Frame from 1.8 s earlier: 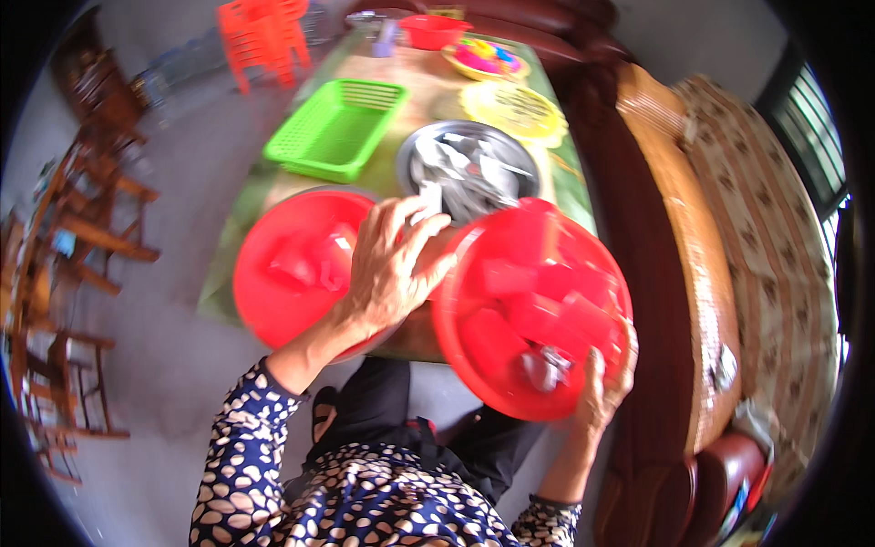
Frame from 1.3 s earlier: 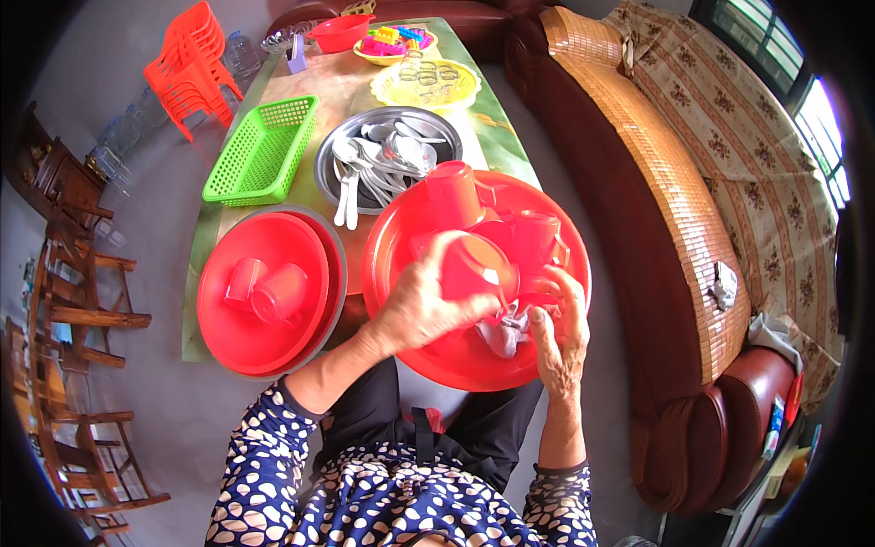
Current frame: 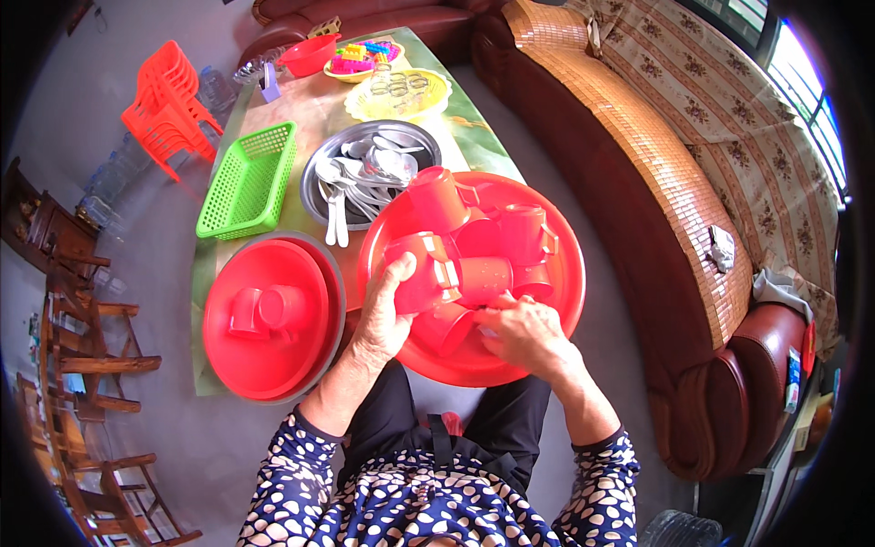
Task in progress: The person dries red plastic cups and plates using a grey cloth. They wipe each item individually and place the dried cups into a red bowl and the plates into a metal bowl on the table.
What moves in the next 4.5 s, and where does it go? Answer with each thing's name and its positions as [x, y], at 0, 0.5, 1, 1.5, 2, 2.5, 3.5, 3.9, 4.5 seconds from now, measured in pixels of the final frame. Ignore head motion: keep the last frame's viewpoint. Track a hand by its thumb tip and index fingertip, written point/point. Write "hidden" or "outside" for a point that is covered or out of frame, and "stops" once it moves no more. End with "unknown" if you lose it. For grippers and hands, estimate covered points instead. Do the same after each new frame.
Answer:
grey cloth: [489, 328] [486, 261] [479, 270] [496, 268] [495, 282] [475, 326] [480, 284] [484, 301] [464, 309]
red plastic cup: [421, 272] [434, 267] [428, 265] [450, 280] [421, 276] [411, 265] [426, 248] [447, 247] [452, 250]
left hand: [402, 257]/[417, 243] [429, 260]/[438, 237] [413, 248]/[445, 240] [480, 312]/[462, 250] [440, 281]/[428, 244] [381, 243]/[413, 236] [439, 243]/[416, 218] [465, 259]/[422, 220] [457, 272]/[412, 213]
right hand: [490, 325]/[492, 316] [478, 284]/[482, 247] [472, 304]/[468, 276] [503, 294]/[490, 270] [507, 277]/[500, 271] [487, 325]/[488, 319] [484, 290]/[481, 277] [483, 294]/[494, 249] [479, 256]/[476, 219]

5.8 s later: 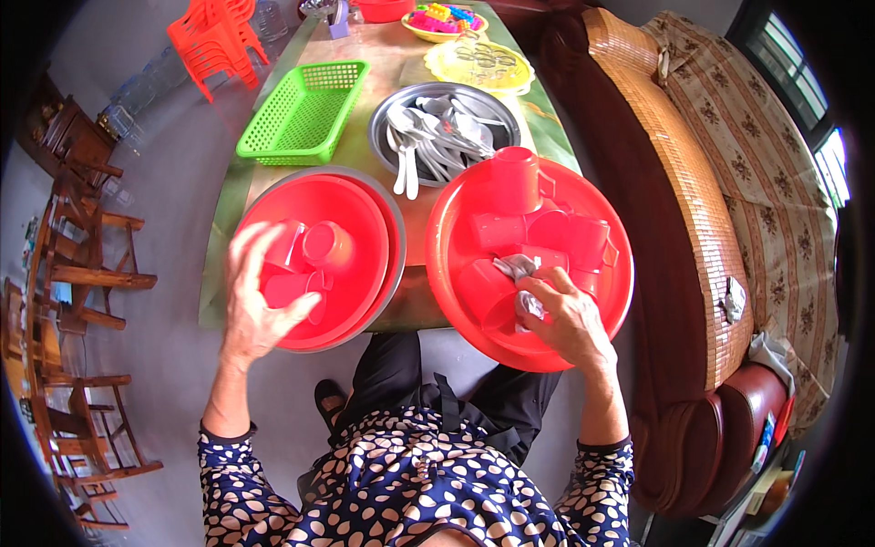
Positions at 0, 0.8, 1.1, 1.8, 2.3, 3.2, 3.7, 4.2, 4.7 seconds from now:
grey cloth: [524, 287] [518, 325] [509, 300] [501, 302] [495, 304] [515, 268] [531, 247] [500, 318] [556, 234]
red plastic cup: [487, 290] [500, 291] hidden hidden hidden [476, 224] [481, 247] [495, 250] [500, 253]
left hand: [320, 304]/[289, 233] [521, 285]/[510, 250] [520, 274]/[530, 261] [515, 262]/[536, 254] [510, 272]/[522, 254] [458, 220]/[465, 206] [480, 242]/[493, 227] [477, 227]/[495, 228] [491, 226]/[512, 226]
right hand: [526, 315]/[525, 283] [523, 326]/[519, 316] [528, 293]/[519, 273] [506, 294]/[495, 288] [508, 310]/[495, 301] [517, 289]/[522, 264] [535, 255]/[537, 236] [504, 314]/[501, 302] [558, 243]/[563, 219]

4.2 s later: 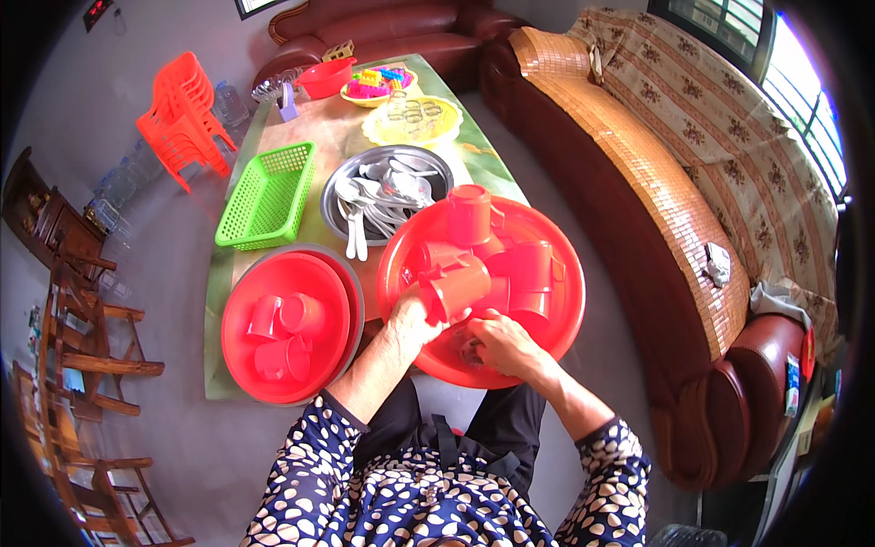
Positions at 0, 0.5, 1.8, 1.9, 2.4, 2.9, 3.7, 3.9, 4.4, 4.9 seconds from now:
grey cloth: [473, 349] [498, 261] [507, 282] [512, 292] [481, 346] [481, 346] [481, 346] [481, 346] [479, 347] [485, 350]
red plastic cup: [455, 289] [456, 291] [457, 295] [460, 295] [459, 292] [509, 265] [388, 274] [282, 254] [279, 274] [268, 275]
left hand: [434, 272]/[451, 269] [442, 268]/[463, 264] [439, 268]/[460, 261] [439, 269]/[458, 261] [448, 268]/[467, 256] [463, 299]/[463, 279] [408, 298]/[358, 244] [308, 270]/[256, 232] [273, 273]/[246, 263] [459, 316]/[461, 280]
right hand: [477, 344]/[472, 335] [505, 268]/[504, 245] [507, 299]/[511, 283] [512, 308]/[515, 293] [483, 311]/[500, 247] [523, 277]/[535, 236] [507, 289]/[505, 274] [499, 300]/[498, 286] [484, 345]/[475, 331] [496, 355]/[486, 355]

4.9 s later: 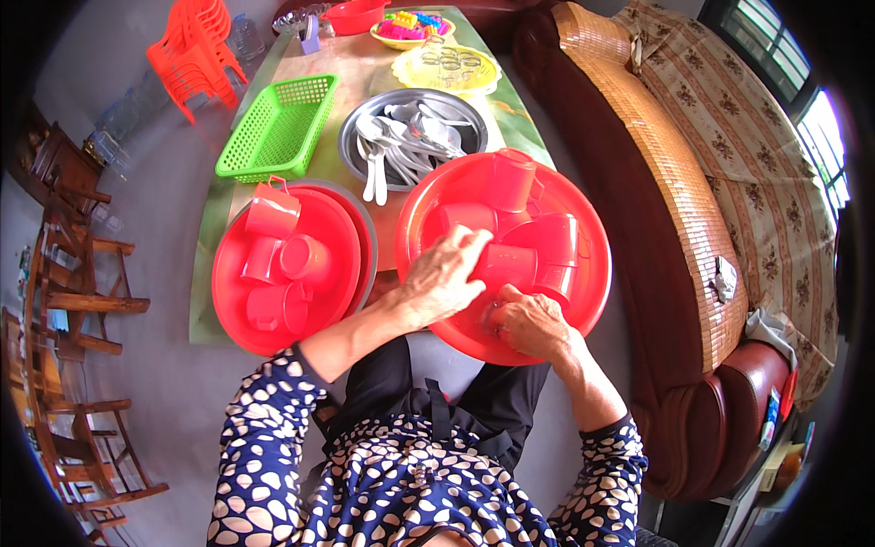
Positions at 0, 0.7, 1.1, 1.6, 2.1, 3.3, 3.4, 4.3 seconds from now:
grey cloth: [498, 321] [501, 263] [521, 293] [531, 266] [527, 227] [477, 274] [477, 276] [517, 231]
red plastic cup: [506, 268] [490, 269] [478, 237] [478, 235] [490, 246] [467, 227] [467, 228] [485, 254]
left hand: [479, 282]/[486, 243] [500, 300]/[504, 261] [494, 254]/[467, 219] [468, 203]/[490, 212] [473, 213]/[505, 221] [457, 223]/[477, 225] [458, 225]/[474, 226] [479, 220]/[505, 228]
right hand: [508, 328]/[497, 327] [508, 277]/[512, 258] [521, 277]/[520, 268] [532, 267]/[529, 245] [527, 245]/[532, 216] [487, 293]/[484, 276] [488, 296]/[484, 280] [521, 240]/[528, 217]

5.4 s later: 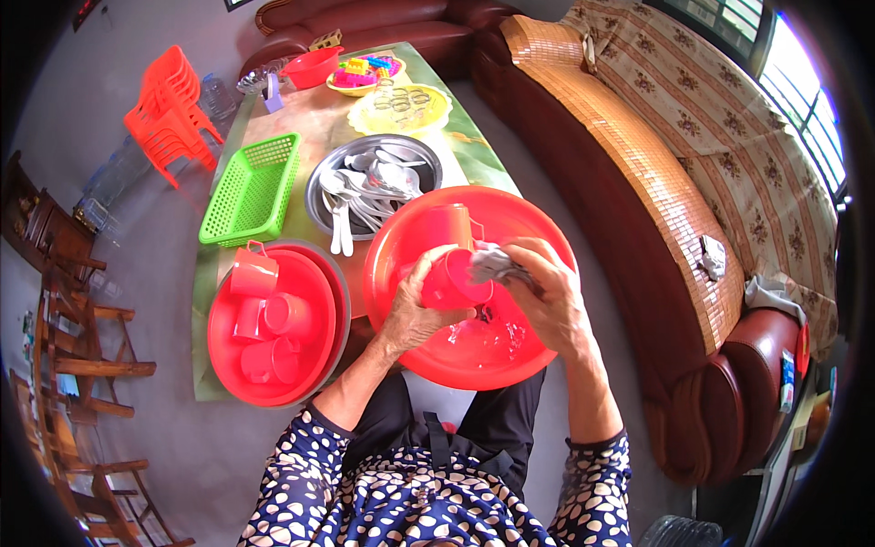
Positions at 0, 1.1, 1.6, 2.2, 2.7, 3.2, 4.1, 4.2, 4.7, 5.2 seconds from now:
grey cloth: [496, 265] [497, 325] [495, 312] [485, 337] [485, 337] [480, 326] [480, 339] [475, 343] [472, 329] [497, 277]
red plastic cup: [455, 280] [454, 312] [458, 311] [466, 297] [216, 308] stops
red plastic cup: hidden [424, 282] [424, 282] [424, 282] [424, 282] [424, 282] [435, 287] [433, 287] [436, 271] [452, 286]
left hand: [476, 310]/[456, 246] [445, 314]/[466, 282] [455, 313]/[466, 282] [475, 324]/[461, 264] [240, 310]/[206, 300] [216, 311]/[176, 300] [426, 313]/[422, 265] [426, 313]/[414, 263] [450, 272]/[450, 259] [451, 274]/[465, 270]
right hand: [505, 283]/[501, 257] [499, 325]/[499, 321] [509, 317]/[504, 294] [507, 316]/[505, 279] [514, 307]/[504, 290] [505, 313]/[499, 300] [477, 322]/[477, 317] [474, 324]/[473, 316] [479, 328]/[473, 314] [490, 280]/[497, 255]

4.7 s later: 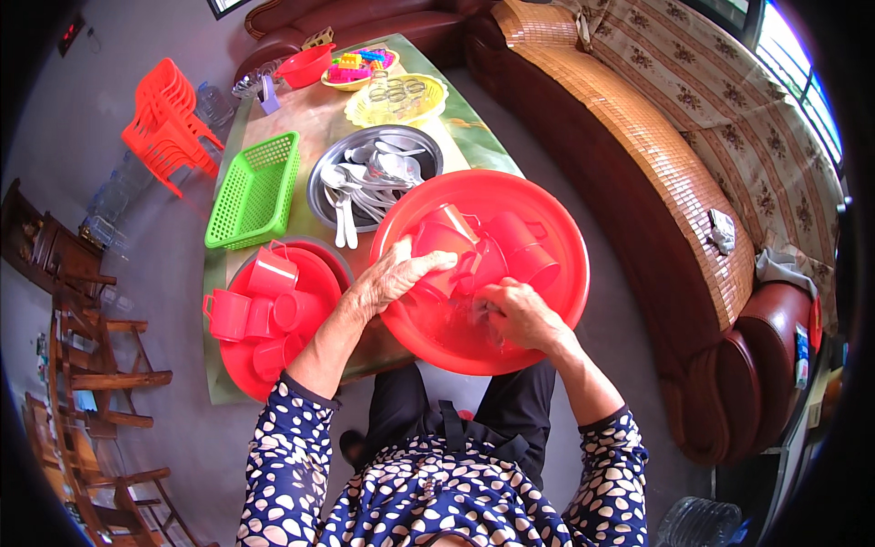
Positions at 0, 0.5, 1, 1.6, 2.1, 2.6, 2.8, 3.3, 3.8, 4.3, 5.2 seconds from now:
grey cloth: [481, 313] [501, 259] [493, 292] [505, 285] [499, 266] [511, 274] [516, 292] [473, 284] [470, 282] [490, 250] [509, 298]
red plastic cup: [442, 257] [459, 272] [453, 271] [475, 286] [475, 288] [476, 292] [477, 290] [467, 290] [465, 293] [478, 290] [466, 279]
left hand: [454, 257]/[455, 244] [456, 259]/[471, 255] [452, 264]/[463, 249] [496, 323]/[479, 254] [499, 325]/[483, 254] [500, 327]/[482, 263] [494, 322]/[476, 260] [482, 311]/[463, 261] [475, 307]/[462, 256] [487, 319]/[471, 261] [488, 312]/[460, 255]
right hand: [488, 312]/[482, 299] [495, 262]/[501, 236] [493, 301]/[488, 279] [513, 296]/[500, 282] [503, 286]/[494, 271] [505, 285]/[497, 268] [516, 296]/[504, 281] [487, 305]/[479, 285] [489, 300]/[480, 287] [493, 263]/[494, 244] [518, 306]/[514, 295]

